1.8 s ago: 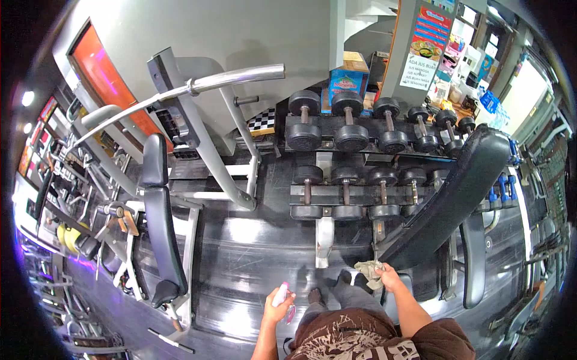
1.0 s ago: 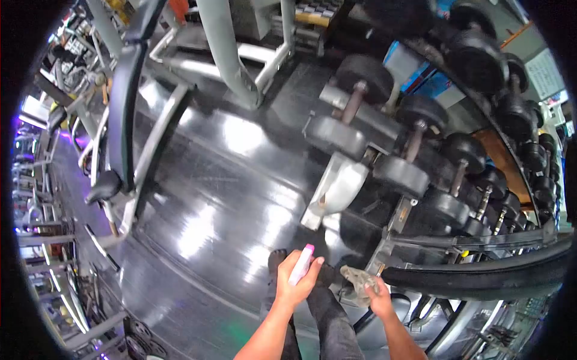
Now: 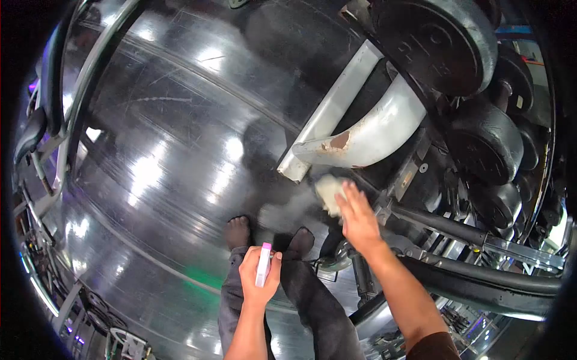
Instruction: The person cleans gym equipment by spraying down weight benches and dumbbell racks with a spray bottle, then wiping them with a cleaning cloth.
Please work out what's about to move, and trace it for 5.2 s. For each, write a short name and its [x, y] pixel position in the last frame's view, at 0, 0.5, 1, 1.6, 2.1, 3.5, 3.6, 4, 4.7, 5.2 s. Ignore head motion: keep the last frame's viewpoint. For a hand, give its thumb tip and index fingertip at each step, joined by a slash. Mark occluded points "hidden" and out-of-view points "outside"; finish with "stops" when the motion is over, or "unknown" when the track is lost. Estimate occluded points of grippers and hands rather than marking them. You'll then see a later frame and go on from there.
clear spray bottle with pink and white trigger: [263, 265] [270, 266] [305, 271] [276, 258] [284, 259] [253, 264] [253, 264] [262, 260] [262, 266] [266, 268]
beige cleaning cloth: [331, 194] [378, 127] [423, 127] [321, 218] [391, 100] [304, 182] [291, 172] [283, 214] [280, 166] [273, 149]
left hand: [279, 256]/[273, 255] [284, 255]/[277, 255] [324, 265]/[313, 264] [295, 249]/[284, 247] [303, 252]/[294, 249] [268, 256]/[258, 256] [269, 256]/[259, 256] [275, 255]/[266, 251] [273, 260]/[266, 254] [276, 262]/[267, 256]
right hand: [348, 217]/[338, 196] [383, 157]/[381, 124] [433, 151]/[433, 118] [330, 221]/[321, 207] [394, 139]/[386, 107] [310, 195]/[308, 172] [302, 189]/[296, 165] [294, 220]/[286, 208] [297, 182]/[282, 165] [281, 176]/[276, 165]

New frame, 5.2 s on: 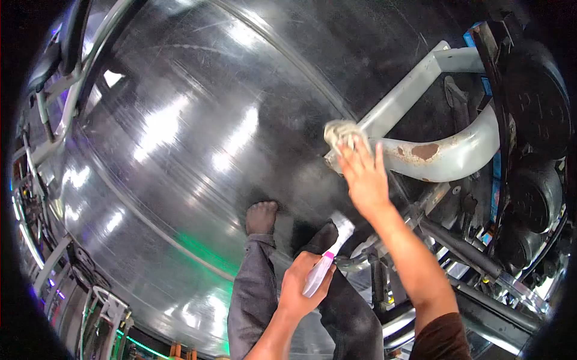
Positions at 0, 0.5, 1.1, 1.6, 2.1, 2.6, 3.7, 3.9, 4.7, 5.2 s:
clear spray bottle with pink and white trigger: [318, 274] [311, 276] [320, 272] [334, 266] [338, 261] [346, 258] [332, 347] outside outside outside
beige cleaning cloth: [344, 138] [363, 145] [379, 166] [425, 175] [399, 189] [463, 144] [356, 307] [378, 324] [393, 332] [393, 330]
left hand: [331, 269]/[323, 262] [324, 270]/[316, 264] [336, 268]/[326, 262] [358, 265]/[344, 260] [361, 260]/[348, 255] [367, 256]/[355, 253] [349, 337]/[342, 339] outside outside outside
right hand: [347, 171]/[342, 156] [353, 170]/[353, 157] [370, 199]/[368, 185] [438, 205]/[430, 190] [402, 223]/[396, 208] [461, 186]/[465, 163] [367, 301]/[367, 290] [385, 327]/[388, 306] [386, 334]/[400, 327] [386, 333]/[400, 324]

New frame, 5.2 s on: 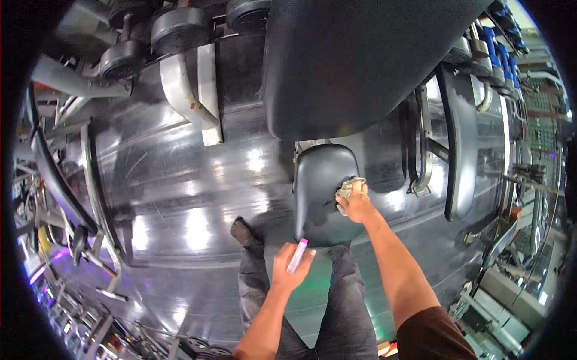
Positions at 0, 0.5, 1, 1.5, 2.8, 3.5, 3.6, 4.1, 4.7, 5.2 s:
clear spray bottle with pink and white trigger: [297, 256] [321, 258] [327, 257] [329, 271] [352, 297] [345, 297] [344, 295] stops
beige cleaning cloth: [349, 192] [348, 191] [349, 191] [349, 191] [331, 182] [319, 223] [327, 240] [320, 213] [318, 197] [322, 165]
left hand: [312, 251]/[303, 255] [333, 246]/[325, 253] [337, 246]/[331, 252] [337, 261]/[330, 259] [357, 294]/[348, 294] [350, 296]/[344, 299] [350, 294]/[343, 297] [349, 291]/[341, 292] stops
right hand: [337, 199]/[356, 179] [337, 201]/[351, 183] [337, 199]/[353, 182] [337, 200]/[352, 182] [337, 185]/[328, 177] [328, 225]/[313, 222] [337, 244]/[322, 242] [331, 218]/[320, 211] [330, 205]/[320, 195] [328, 172]/[318, 160]

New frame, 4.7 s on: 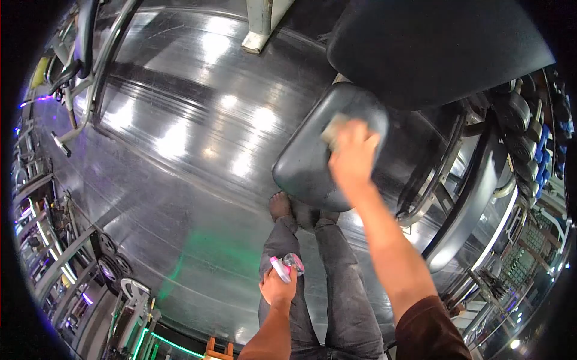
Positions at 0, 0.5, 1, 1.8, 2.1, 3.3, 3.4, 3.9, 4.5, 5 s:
clear spray bottle with pink and white trigger: [285, 267] [284, 270] [282, 271] [282, 273] [284, 270] [278, 247] [267, 221] [280, 150] [275, 153] [274, 152]
beige cleaning cloth: [335, 130] [362, 99] [333, 119] [342, 97] [285, 152] [338, 214] [363, 171] [336, 192] [333, 230] [347, 210]
left hand: [294, 269]/[282, 268] [292, 271]/[280, 268] [290, 272]/[279, 271] [290, 274]/[280, 273] [294, 272]/[281, 271] [288, 243]/[280, 235] [280, 213]/[272, 209] [291, 143]/[276, 147] [286, 144]/[272, 147] [284, 144]/[271, 146]
right hand: [342, 149]/[339, 129] [363, 112]/[361, 90] [339, 131]/[338, 104] [342, 119]/[335, 93] [301, 164]/[284, 152] [345, 221]/[339, 208] [372, 183]/[366, 167] [347, 205]/[331, 191] [347, 239]/[330, 226] [351, 223]/[344, 204]

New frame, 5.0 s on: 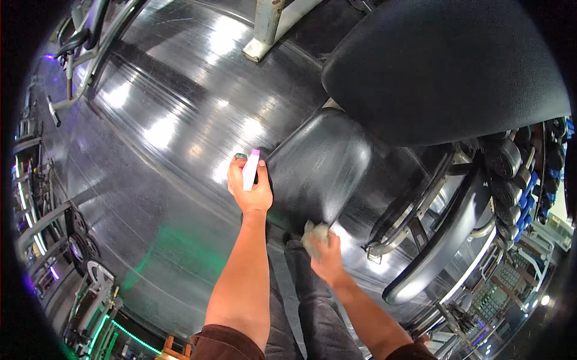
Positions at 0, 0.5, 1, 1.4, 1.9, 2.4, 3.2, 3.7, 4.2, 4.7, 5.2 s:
beige cleaning cloth: [315, 238] [362, 152] [368, 189] [326, 242] [357, 170] [381, 145] [350, 116] [305, 201] [303, 221] [331, 101] [298, 269]
right hand: [317, 251]/[312, 231] [350, 167]/[359, 156] [369, 191]/[388, 170] [322, 244]/[329, 234] [351, 194]/[350, 169] [388, 170]/[385, 142] [358, 140]/[349, 111] [331, 218]/[313, 192] [296, 248]/[279, 234] [341, 126]/[326, 102] [310, 273]/[297, 255]

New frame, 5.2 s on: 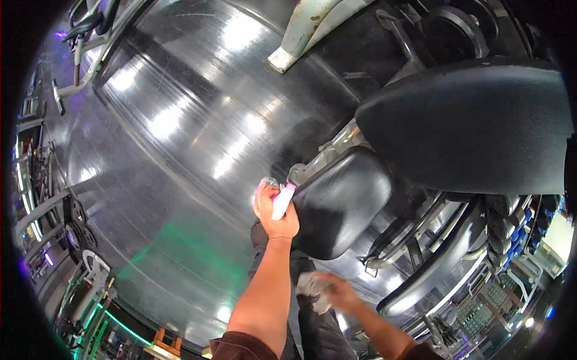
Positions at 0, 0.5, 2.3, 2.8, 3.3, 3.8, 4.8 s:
clear spray bottle with pink and white trigger: [280, 200] [255, 211] [251, 310] [314, 315] [384, 337] outside hidden
beige cleaning cloth: [315, 290] [321, 187] [346, 280] [318, 275] [369, 315] [432, 347] hidden
left hand: [286, 197]/[279, 191] [266, 207]/[256, 200] [244, 314]/[245, 307] [307, 323]/[307, 313] [391, 350]/[383, 314] unknown
right hand: [325, 293]/[315, 277] [301, 201]/[292, 186] [359, 277]/[358, 270] [308, 292]/[307, 278] [384, 303]/[374, 300] [442, 342]/[436, 338] unknown

